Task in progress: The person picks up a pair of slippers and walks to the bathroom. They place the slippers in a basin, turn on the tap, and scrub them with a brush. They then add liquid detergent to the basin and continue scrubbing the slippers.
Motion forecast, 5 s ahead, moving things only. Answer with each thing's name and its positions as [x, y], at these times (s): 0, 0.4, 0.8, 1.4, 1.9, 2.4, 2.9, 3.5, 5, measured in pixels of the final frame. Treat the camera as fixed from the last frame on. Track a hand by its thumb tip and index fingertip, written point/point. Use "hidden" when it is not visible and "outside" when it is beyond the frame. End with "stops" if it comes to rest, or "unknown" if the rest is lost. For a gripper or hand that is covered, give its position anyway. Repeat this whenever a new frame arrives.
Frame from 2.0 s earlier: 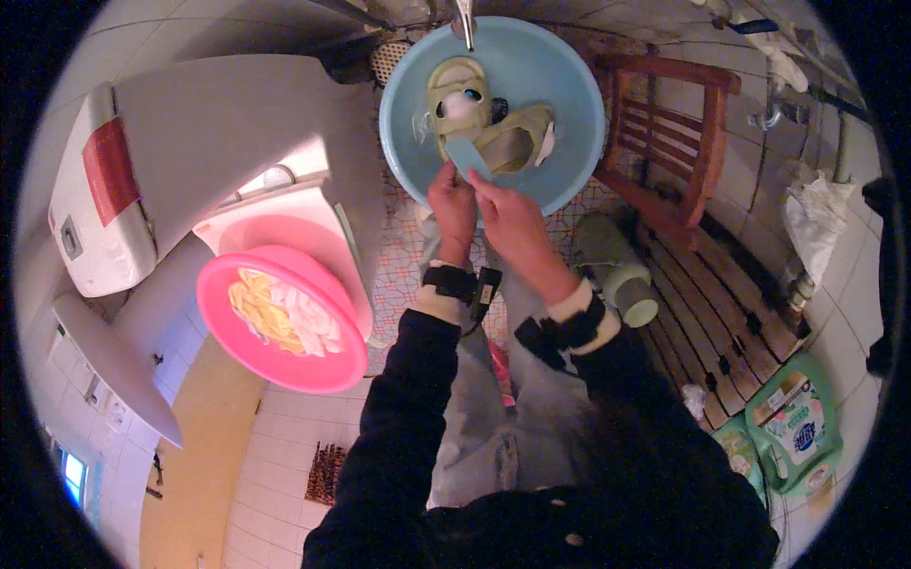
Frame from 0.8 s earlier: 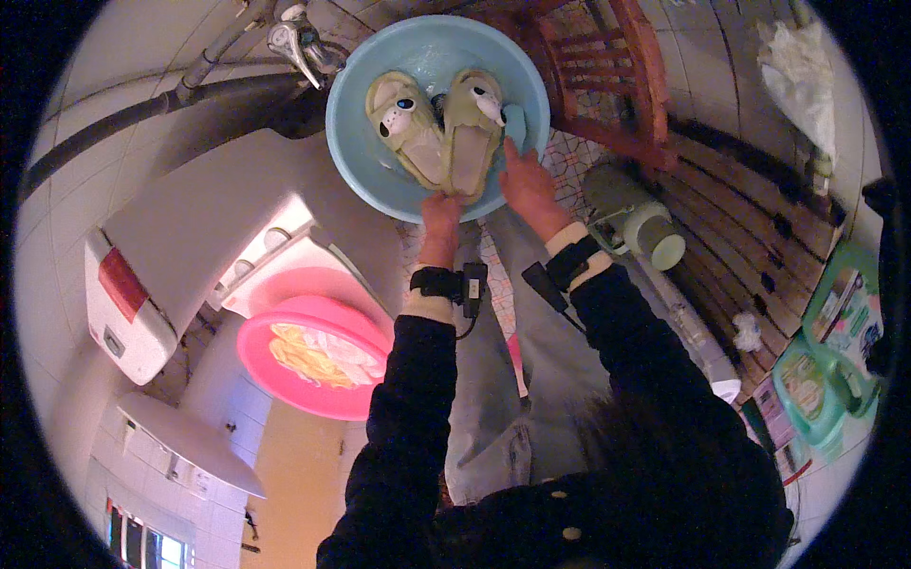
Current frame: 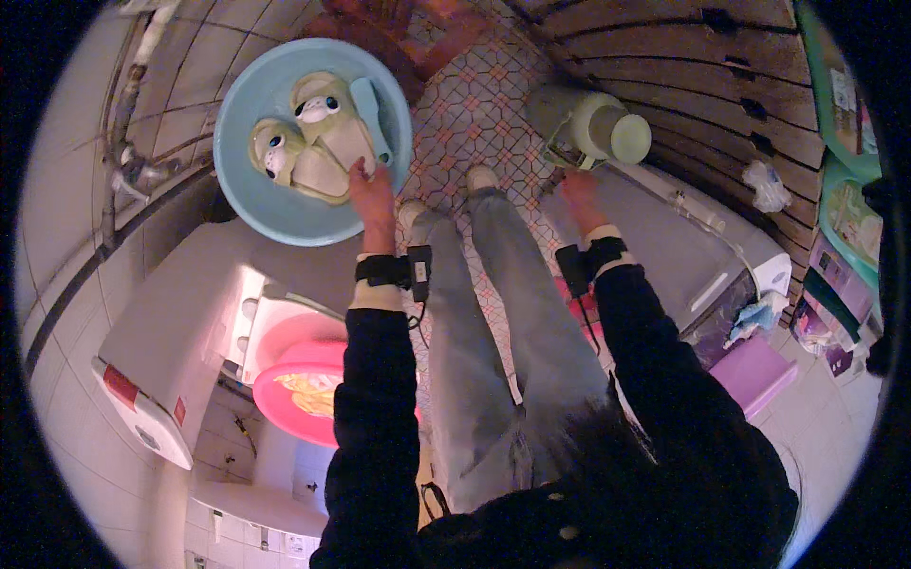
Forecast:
green thermos flask: [576, 122] [576, 122] [576, 122] [510, 189] [459, 195] [474, 220] [450, 207] [404, 199] [449, 189]
green thermos cup lid: [622, 137] [622, 137] [622, 137] [499, 178] [343, 234] [426, 180] [256, 268] [252, 282] [247, 288]
round thermos stopper: hidden hidden hidden hidden [442, 187] hidden hidden hidden [272, 307]
left hand: [380, 165]/[364, 158] [378, 177]/[361, 164] [433, 177]/[417, 159] [511, 236]/[460, 143] [323, 317]/[291, 257] [342, 295]/[369, 218] [220, 367]/[228, 307] [215, 373]/[224, 318] [220, 375]/[228, 309]
right hand: [556, 182]/[563, 163] [577, 173]/[573, 153] [562, 172]/[564, 158] [530, 223]/[532, 203] [521, 216]/[519, 188] [519, 237]/[522, 196] [440, 212]/[489, 183] [387, 203]/[439, 164] [436, 196]/[488, 157]

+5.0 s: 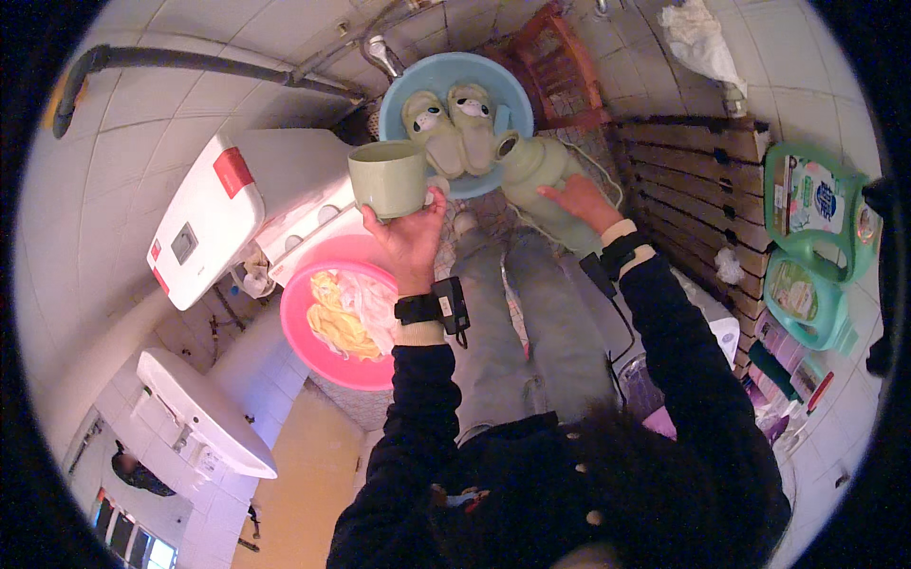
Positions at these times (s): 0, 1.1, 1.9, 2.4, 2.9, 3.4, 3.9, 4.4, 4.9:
green thermos flask: [552, 188] [557, 198] [565, 203] [574, 203] [584, 193] [600, 183] [601, 207] [611, 199] [611, 199]
green thermos cup lid: [387, 179] [523, 158] [546, 175] [583, 183] [582, 180] [603, 176] [625, 230] [630, 209] [630, 209]
round thermos stopper: [437, 186] [553, 185] hidden hidden hidden hidden hidden hidden hidden
left hand: [362, 206]/[388, 175] [485, 166]/[507, 156] [551, 198]/[500, 151] [588, 213]/[558, 153] [550, 216]/[527, 189] [536, 224]/[518, 200] [538, 230]/[526, 211] [561, 219]/[550, 195] [663, 246]/[655, 236]
right hand: [539, 191]/[567, 189] [573, 233]/[578, 215] [577, 234]/[581, 220] [578, 238]/[577, 224] [590, 223]/[593, 213] [603, 213]/[610, 203] [607, 248]/[609, 239] [592, 233]/[590, 236] [699, 321]/[681, 330]

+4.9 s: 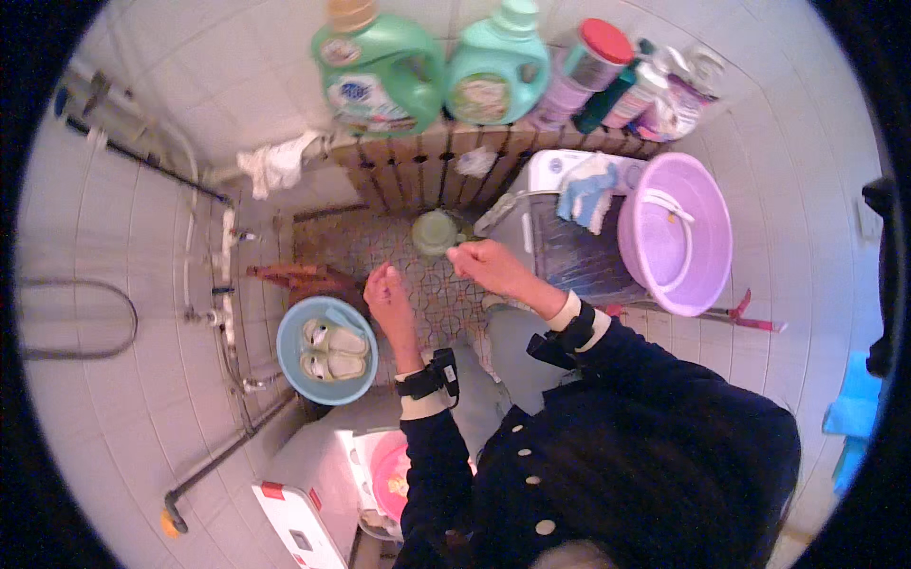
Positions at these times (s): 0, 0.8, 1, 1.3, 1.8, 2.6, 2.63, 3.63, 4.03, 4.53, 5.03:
mint green detergent bottle: [495, 74] [495, 74] [495, 74] [495, 74] [488, 78] [508, 191] [510, 212] [405, 362] [381, 370] [364, 346] [349, 331]
mint green bottle cap: [518, 14] [518, 14] [518, 14] [518, 14] [509, 19] [482, 193] [485, 223] [364, 444] [344, 453] [329, 451] [329, 454]
left hand: [393, 274]/[393, 272] [527, 184]/[519, 192] [516, 184]/[508, 194] [498, 204]/[489, 212] [477, 239]/[471, 247] [496, 258]/[443, 237] [498, 262]/[442, 239] [359, 401]/[350, 406] [354, 410]/[345, 405] [330, 425]/[342, 430] [333, 429]/[344, 433]
right hand: [451, 259]/[465, 272] [570, 177]/[567, 179] [563, 163]/[559, 166] [551, 138]/[548, 135] [512, 74]/[532, 50] [543, 191]/[531, 162] [545, 212]/[529, 183] [414, 367]/[381, 351] [391, 374]/[361, 362] [358, 366]/[338, 349] [341, 360]/[326, 340]

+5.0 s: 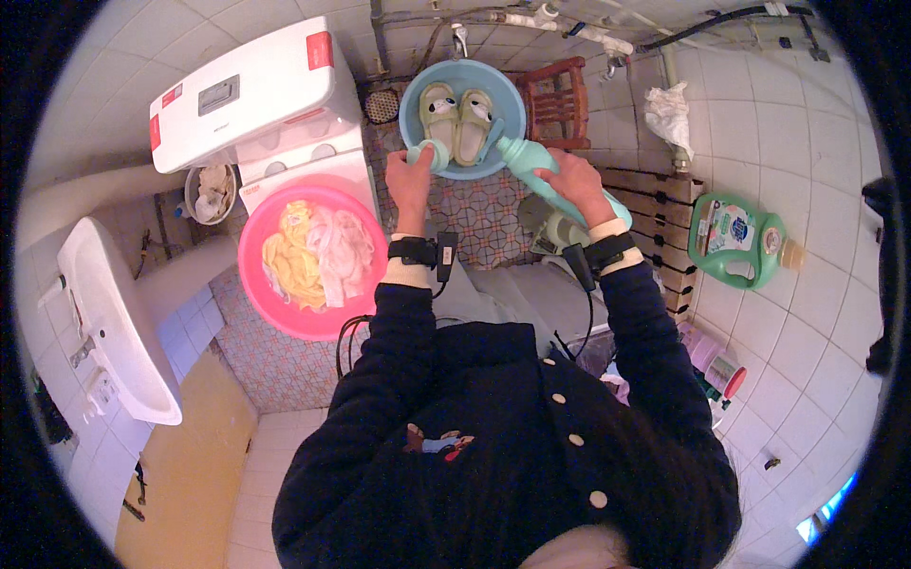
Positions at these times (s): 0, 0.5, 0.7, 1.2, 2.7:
mint green detergent bottle: [561, 182] [567, 176] [569, 174] [577, 168] [594, 156]
right hand: [535, 173]/[548, 154] [538, 166]/[549, 146] [538, 164]/[549, 143] [544, 160]/[553, 134] [551, 153]/[558, 124]

